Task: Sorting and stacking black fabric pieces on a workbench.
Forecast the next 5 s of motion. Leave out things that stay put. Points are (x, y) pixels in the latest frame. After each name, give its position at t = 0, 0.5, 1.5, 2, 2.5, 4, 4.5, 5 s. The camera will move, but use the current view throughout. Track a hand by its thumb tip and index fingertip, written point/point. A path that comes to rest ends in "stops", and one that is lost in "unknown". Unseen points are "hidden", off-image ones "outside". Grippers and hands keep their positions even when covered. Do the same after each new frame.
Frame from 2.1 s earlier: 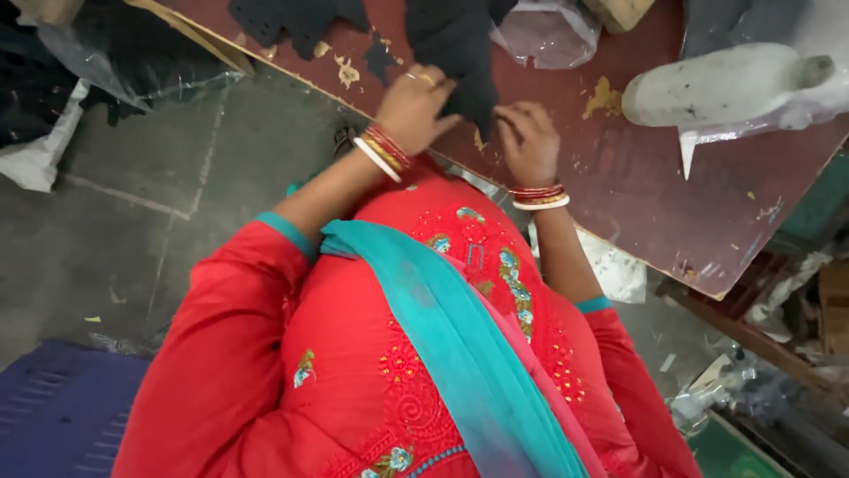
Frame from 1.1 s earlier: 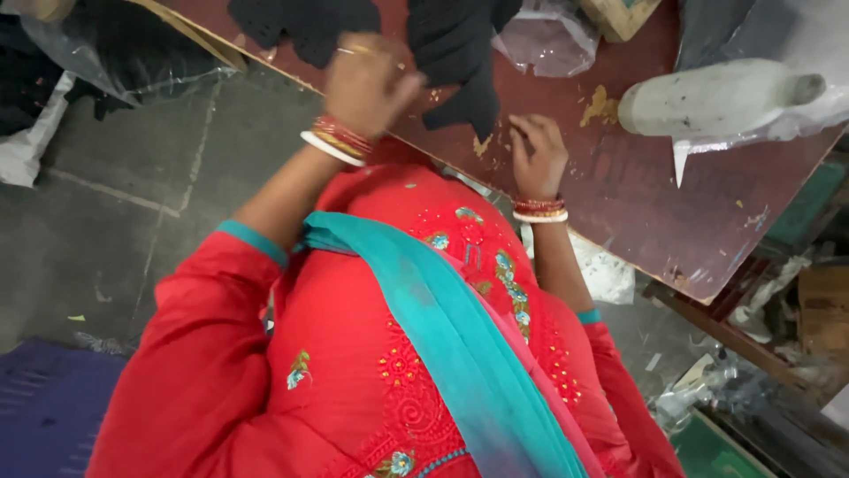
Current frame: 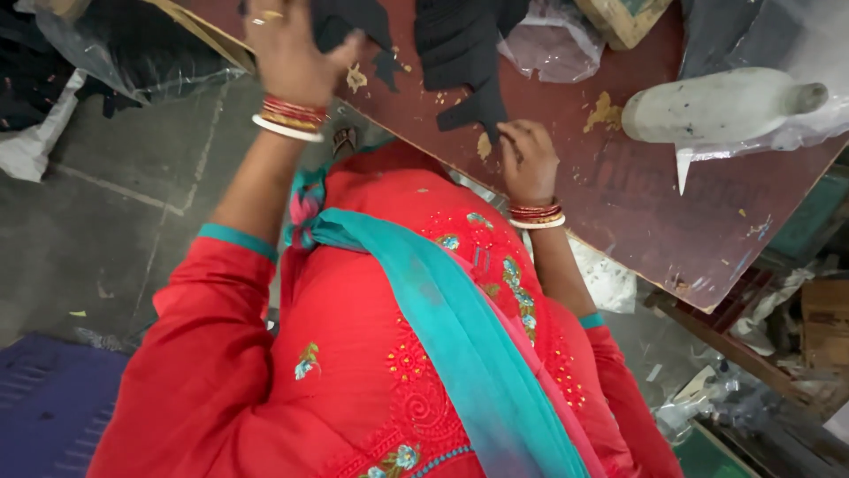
black fabric piece: hidden hidden (449, 68) (449, 68) (462, 112) (468, 103) (460, 106) outside
left hand: (360, 44)/outside (459, 130)/(458, 105) unknown
right hand: (505, 138)/(503, 125) (485, 109)/(479, 96) (525, 154)/(526, 143) (524, 154)/(526, 143) (475, 111)/(471, 99) (512, 115)/(511, 101) (533, 127)/(536, 115) (535, 131)/(537, 119)

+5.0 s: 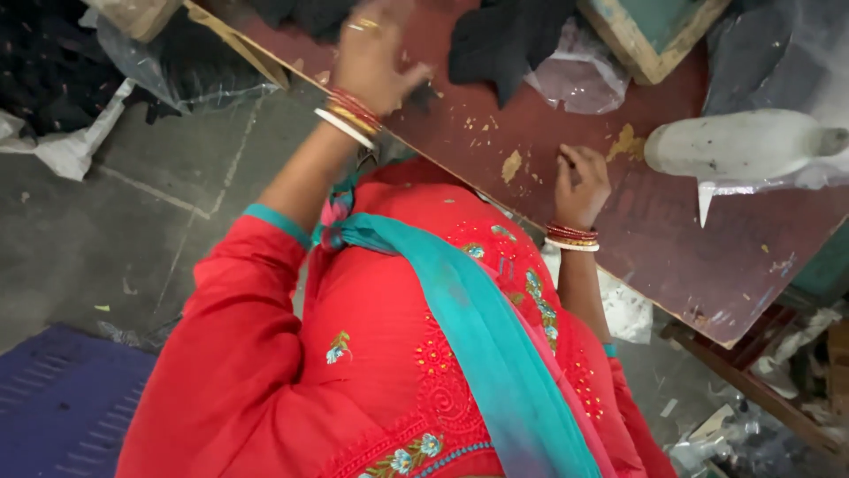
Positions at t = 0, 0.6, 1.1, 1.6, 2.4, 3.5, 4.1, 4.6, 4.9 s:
black fabric piece: (488, 60) (502, 106) (353, 19) hidden hidden hidden hidden hidden hidden
black fabric piece: hidden hidden (497, 107) (496, 108) (461, 65) (361, 30) hidden hidden hidden
black fabric piece: hidden hidden hidden hidden (509, 118) (510, 107) (372, 28) hidden hidden
black fabric piece: hidden hidden hidden hidden hidden hidden (516, 110) (514, 108) (464, 67)
left hand: (425, 67)/(406, 6) (476, 136)/(477, 110) (456, 115)/(449, 88) (470, 131)/(470, 94) (439, 92)/(432, 62) (478, 124)/(477, 102) (488, 129)/(483, 100) (493, 138)/(490, 125) (440, 95)/(433, 66)
right hand: (562, 157)/(565, 145) (504, 129)/(504, 117) (539, 151)/(535, 137) (520, 137)/(523, 123) (549, 148)/(553, 133) (536, 143)/(537, 132) (538, 141)/(540, 127) (519, 143)/(519, 132) (541, 154)/(543, 141)

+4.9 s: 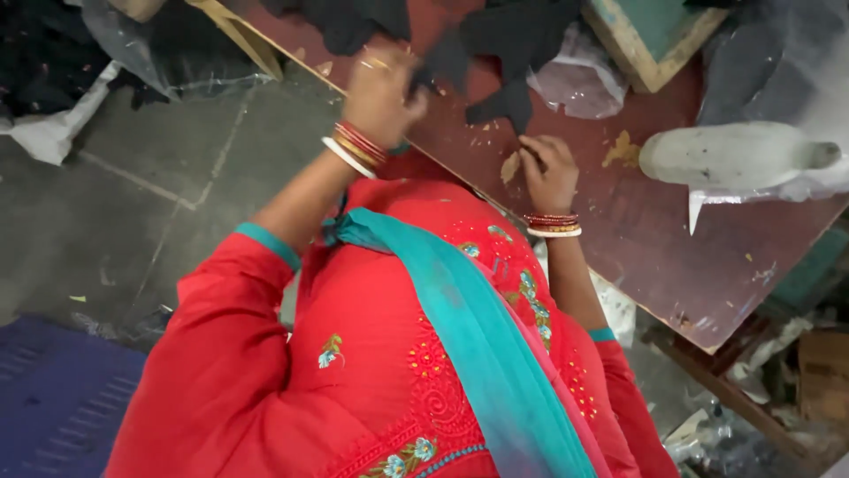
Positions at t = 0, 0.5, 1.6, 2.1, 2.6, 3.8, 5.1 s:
black fabric piece: (444, 61) (353, 27) hidden hidden hidden hidden hidden
black fabric piece: (504, 104) (493, 93) (342, 22) (342, 22) hidden hidden hidden
black fabric piece: hidden hidden (487, 38) (488, 100) (473, 96) (487, 126) (480, 95)
left hand: (419, 90)/(411, 60) (474, 121)/(470, 102) (445, 57)/outside (478, 145)/(474, 74) (456, 133)/(460, 107) (475, 167)/(471, 140) (458, 135)/(460, 112)
right hand: (523, 151)/(524, 138) (500, 108)/(501, 97) (531, 149)/(532, 136) (523, 150)/(525, 136) (479, 120)/(478, 108) (502, 161)/(499, 150) (484, 130)/(481, 119)

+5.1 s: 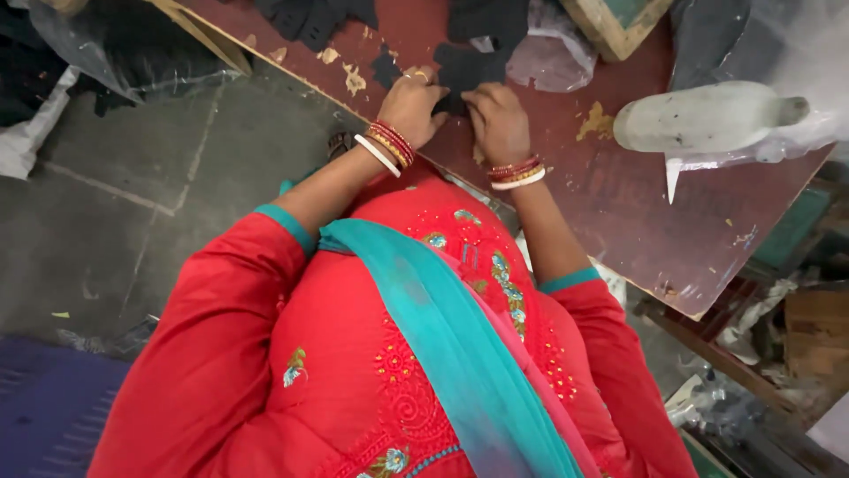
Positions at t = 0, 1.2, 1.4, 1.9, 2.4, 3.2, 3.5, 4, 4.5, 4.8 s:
black fabric piece: (464, 72) (457, 66) (463, 68) (471, 69) (454, 84) (491, 96) (487, 91) (470, 78) (459, 69) (468, 67)
left hand: (444, 115)/(445, 91) (447, 110)/(446, 88) (449, 111)/(444, 91) (449, 110)/(447, 90) (444, 118)/(432, 98) (471, 127)/(479, 107) (471, 137)/(480, 106) (449, 109)/(447, 81) (451, 102)/(452, 76) (446, 99)/(445, 71)
right hand: (471, 109)/(467, 97) (469, 101)/(463, 87) (473, 111)/(467, 95) (469, 123)/(465, 111) (479, 96)/(476, 82) (500, 128)/(495, 115) (492, 122)/(487, 108) (514, 90)/(515, 74) (478, 86)/(473, 71) (489, 111)/(484, 98)

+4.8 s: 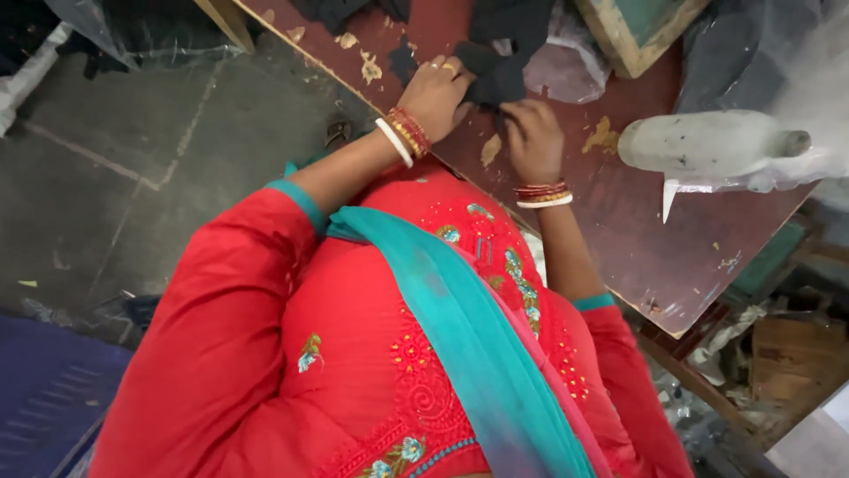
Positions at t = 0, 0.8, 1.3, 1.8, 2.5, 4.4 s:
black fabric piece: (491, 77) (492, 85) (475, 48) (378, 9) hidden hidden
black fabric piece: hidden hidden (513, 84) (498, 98) (492, 106) outside
left hand: (467, 106)/(470, 78) (483, 100)/(477, 86) (442, 65)/(440, 50) (478, 97)/(478, 77) (473, 106)/(470, 85) unknown
right hand: (508, 122)/(505, 108) (506, 86)/(506, 74) (542, 119)/(544, 106) (524, 106)/(527, 90) (514, 127)/(515, 116) (551, 143)/(556, 130)

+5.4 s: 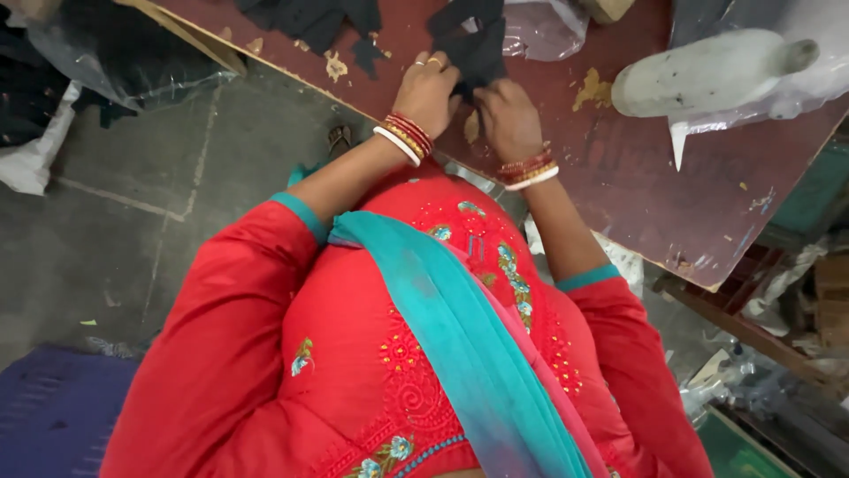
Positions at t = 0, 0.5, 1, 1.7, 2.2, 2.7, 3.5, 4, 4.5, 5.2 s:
translucent white plastic bottle: (708, 73) (708, 73) (708, 73) (828, 93) (813, 66) (813, 48) (685, 58) stops
black fabric piece: (475, 64) outside outside outside outside outside outside outside hidden hidden
black fabric piece: hidden (474, 60) (453, 54) (453, 54) (453, 54) (453, 54) (429, 63) (434, 59) (298, 23) hidden
black fabric piece: hidden hidden hidden hidden hidden hidden hidden hidden (423, 67) (316, 32)
left hand: (455, 100)/(453, 84) (424, 72)/(419, 56) (394, 15)/(389, 4) (697, 126)/(771, 45) (724, 132)/(737, 128) (703, 87)/(737, 1) (420, 97)/(412, 62) (422, 95)/(417, 69) (404, 93)/(393, 51) (361, 77)/(333, 25)
right hand: (483, 106)/(478, 92) (527, 101)/(530, 88) (621, 104)/(635, 87) (808, 110)/(819, 99) (696, 176)/(705, 166) (807, 32)/(819, 26) (477, 95)/(471, 76) (451, 105)/(443, 89) (453, 81)/(448, 64) (475, 93)/(472, 75)

